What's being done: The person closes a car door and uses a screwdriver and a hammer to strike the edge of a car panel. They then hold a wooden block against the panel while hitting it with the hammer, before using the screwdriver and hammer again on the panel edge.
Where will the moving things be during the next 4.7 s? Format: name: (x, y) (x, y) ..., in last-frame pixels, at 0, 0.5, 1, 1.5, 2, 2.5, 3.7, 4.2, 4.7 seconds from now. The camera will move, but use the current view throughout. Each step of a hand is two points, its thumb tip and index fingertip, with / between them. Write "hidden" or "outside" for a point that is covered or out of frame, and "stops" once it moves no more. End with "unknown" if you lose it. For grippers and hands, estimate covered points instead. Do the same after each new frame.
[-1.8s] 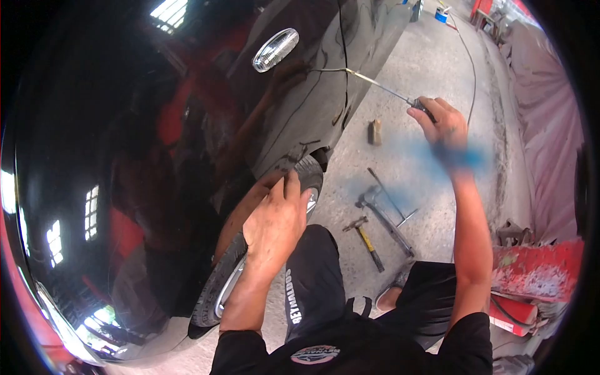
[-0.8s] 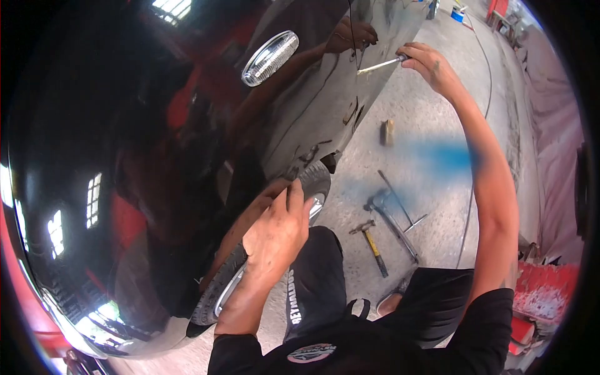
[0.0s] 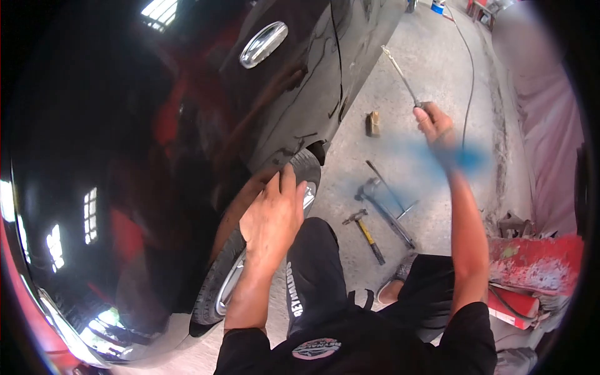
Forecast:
flathead screwdriver with dark handle: (409, 88) (372, 176) (351, 142) (353, 174) (351, 166) (359, 148) stops
yellow-handled body hammer: (367, 234) (367, 234) (367, 234) (367, 234) (367, 233) (368, 228) (352, 136) (354, 137) (371, 140)
left hand: (302, 187)/(287, 170) (302, 188)/(288, 171) (308, 186)/(293, 168) (348, 189)/(340, 169) (359, 143)/(356, 135) (362, 113)/(360, 106) (373, 116)/(367, 114) stops
right hand: (414, 110)/(420, 114) (370, 187)/(371, 194) (352, 162)/(353, 155) (356, 201)/(360, 188) (369, 239)/(374, 228) (371, 237)/(377, 233) (357, 149)/(360, 136) (360, 155)/(362, 143) (363, 170)/(363, 166)

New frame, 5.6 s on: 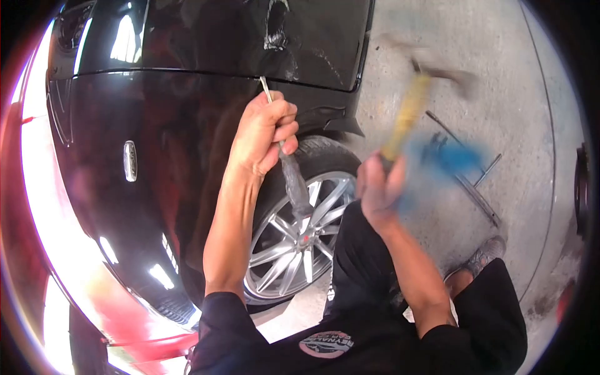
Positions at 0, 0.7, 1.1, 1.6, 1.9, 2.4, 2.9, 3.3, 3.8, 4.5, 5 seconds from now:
yellow-handled body hammer: (406, 117) (340, 122) (448, 152) (459, 146) (385, 104) (380, 102) (376, 103) (355, 111) (353, 116) (411, 99) (395, 106)
right hand: (368, 158)/(371, 154) (335, 154)/(338, 157) (369, 156)/(363, 159) (384, 145)/(377, 147) (361, 141)/(361, 147) (359, 145)/(361, 147) (359, 147)/(362, 147) (350, 143)/(349, 147) (330, 157)/(332, 163) (377, 134)/(378, 138) (356, 146)/(358, 149)

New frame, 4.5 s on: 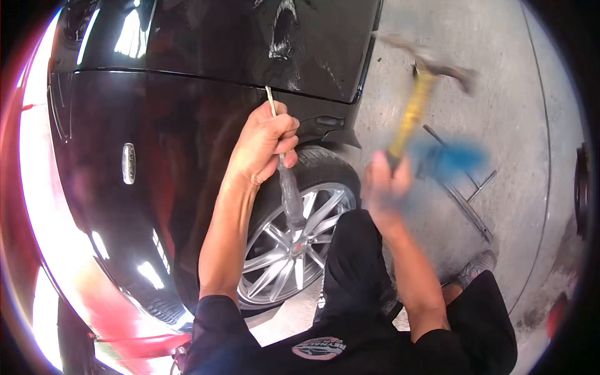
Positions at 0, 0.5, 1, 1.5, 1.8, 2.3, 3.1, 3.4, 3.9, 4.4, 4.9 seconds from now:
flathead screwdriver with dark handle: (282, 163) (283, 164) (283, 163) (283, 162) (282, 162) (283, 164) (285, 162) (286, 160) (294, 154) (292, 234) (233, 261)
yellow-handled body hammer: (411, 117) (395, 123) (392, 158) (355, 116) (348, 122) (366, 129) (363, 117) (356, 114) (335, 106) (306, 136) (301, 145)
left hand: (297, 116)/(276, 118) (297, 117)/(279, 119) (297, 122)/(276, 124) (300, 118)/(276, 120) (298, 120)/(275, 123) (296, 123)/(274, 124) (294, 123)/(281, 121) (291, 121)/(279, 121) (295, 115)/(287, 119) (283, 211)/(298, 200) (230, 250)/(240, 248)
right hand: (375, 150)/(376, 154) (353, 161)/(355, 163) (354, 163)/(349, 164) (344, 155)/(345, 158) (337, 161)/(338, 162) (336, 161)/(332, 163) (342, 148)/(342, 158) (335, 143)/(336, 154) (325, 139)/(330, 145) (308, 170)/(315, 168) (296, 178)/(309, 166)

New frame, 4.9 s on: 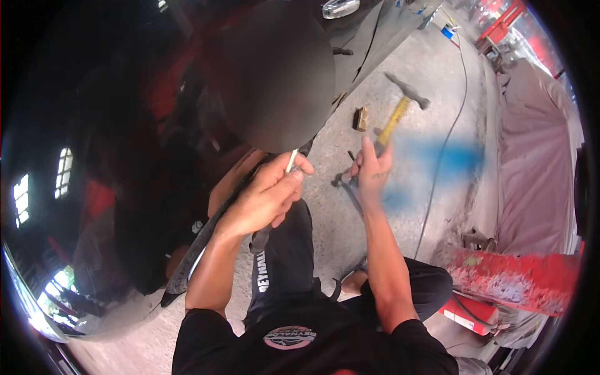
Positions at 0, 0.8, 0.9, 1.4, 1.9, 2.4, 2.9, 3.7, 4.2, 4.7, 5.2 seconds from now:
flathead screwdriver with dark handle: (279, 192) (291, 188) (291, 187) (290, 185) (292, 187) (305, 190) (293, 190) stops
yellow-handled body hammer: (393, 123) (368, 113) (385, 120) (363, 109) (380, 106) (404, 133) (354, 107) (352, 111) (356, 122) (374, 142) (351, 115)
left hand: (302, 173)/(309, 176) (309, 174)/(316, 175) (309, 174)/(316, 175) (308, 173)/(316, 175) (310, 175)/(318, 175) (314, 170)/(312, 173) (298, 184)/(296, 192) stops
right hand: (370, 137)/(370, 135) (362, 115)/(354, 121) (379, 119)/(370, 124) (353, 107)/(348, 115) (372, 109)/(363, 116) (390, 137)/(386, 127) (350, 119)/(345, 126) (349, 118)/(345, 124) (348, 123)/(344, 129) (355, 127)/(347, 132) (353, 121)/(348, 128)

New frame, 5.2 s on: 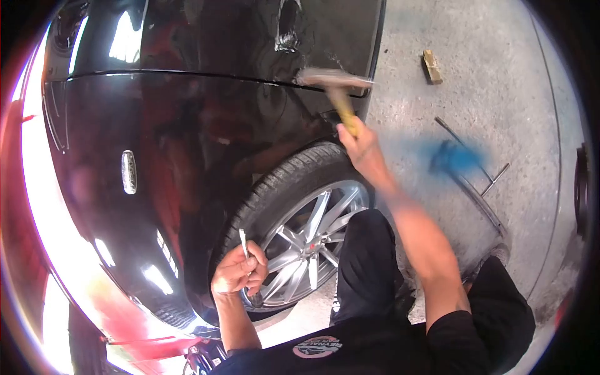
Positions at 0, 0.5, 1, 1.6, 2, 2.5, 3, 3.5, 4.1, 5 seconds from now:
flathead screwdriver with dark handle: (248, 264) (249, 264) (237, 269) (220, 279) (218, 280) (213, 285) (221, 281) (225, 278) (227, 275) (218, 282)
yellow-handled body hammer: (346, 114) (367, 107) (356, 104) (299, 114) (271, 111) (237, 110) (194, 78) (178, 59) (179, 59) (110, 43)
left hand: (250, 261)/(260, 263) (248, 260)/(261, 263) (242, 263)/(254, 265) (221, 278)/(234, 281) (217, 283)/(230, 286) (215, 288)/(227, 289) (221, 281)/(232, 282) (226, 279)/(238, 280) (227, 280)/(239, 279) (215, 287)/(226, 286)
right hand: (351, 122)/(356, 130) (356, 121)/(363, 131) (349, 128)/(355, 141) (293, 131)/(306, 153) (269, 129)/(285, 153) (234, 131)/(262, 153) (207, 112)/(233, 123) (179, 90)/(210, 84) (189, 81)/(212, 88) (120, 73)/(149, 43)

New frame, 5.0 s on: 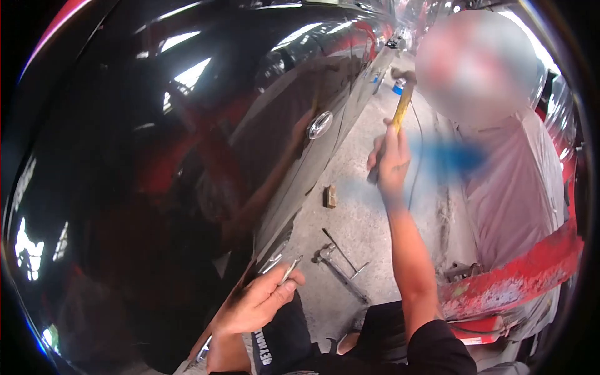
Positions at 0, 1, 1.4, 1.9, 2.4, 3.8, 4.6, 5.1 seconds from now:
yellow-handled body hammer: (398, 116) (391, 82) (414, 78) (408, 77) (407, 74) (394, 118) (382, 107) (387, 109)
right hand: (390, 127)/(381, 122) (392, 91)/(383, 90) (412, 84)/(403, 83) (406, 84)/(397, 82) (403, 81)/(393, 83) (388, 118)/(384, 115) (388, 113)/(385, 111) (380, 116)/(377, 119)

